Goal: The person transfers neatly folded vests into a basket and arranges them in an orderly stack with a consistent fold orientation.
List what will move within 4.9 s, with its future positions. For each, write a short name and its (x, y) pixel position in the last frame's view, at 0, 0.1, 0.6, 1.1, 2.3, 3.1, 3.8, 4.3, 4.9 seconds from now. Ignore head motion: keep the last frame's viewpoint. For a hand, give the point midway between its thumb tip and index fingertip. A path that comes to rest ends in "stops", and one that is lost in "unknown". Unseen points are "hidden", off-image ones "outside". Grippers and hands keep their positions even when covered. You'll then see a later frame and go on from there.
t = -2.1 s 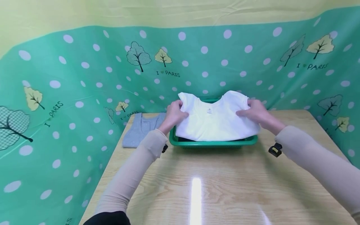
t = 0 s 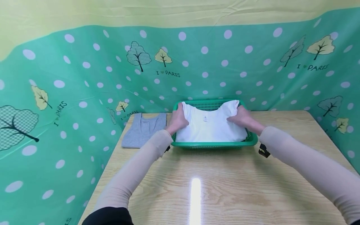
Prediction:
left hand: (182, 111) (181, 111) (185, 114) (183, 121) (189, 128) (187, 135) (192, 128) (185, 133) (186, 138)
right hand: (230, 115) (230, 114) (236, 114) (235, 113) (226, 130) (223, 138) (221, 124) (222, 125) unknown

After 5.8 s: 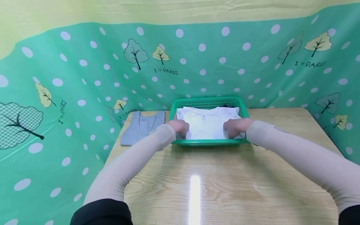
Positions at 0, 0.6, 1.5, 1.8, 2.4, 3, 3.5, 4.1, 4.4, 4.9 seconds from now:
left hand: (182, 137) (186, 134) (186, 123) (184, 125) (175, 128) (164, 129) (155, 132) (143, 133) (137, 132) (127, 135)
right hand: (226, 135) (225, 133) (215, 126) (214, 127) (207, 128) (193, 134) (181, 146) (174, 158) (171, 162) (164, 160)

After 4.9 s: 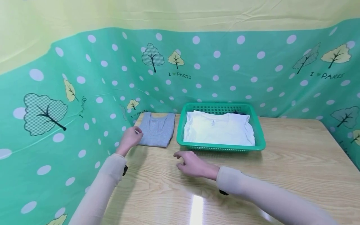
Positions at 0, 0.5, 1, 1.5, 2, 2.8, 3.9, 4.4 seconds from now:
folded gray vest: (155, 131) (155, 131) (155, 130) (154, 130) (154, 130) (154, 131) (155, 137) (156, 141)
left hand: (138, 133) (134, 135) (133, 135) (135, 136) (136, 135) (135, 139) (134, 146) (133, 149)
right hand: (173, 161) (167, 159) (164, 153) (161, 150) (162, 149) (161, 149) (166, 152) (165, 155)

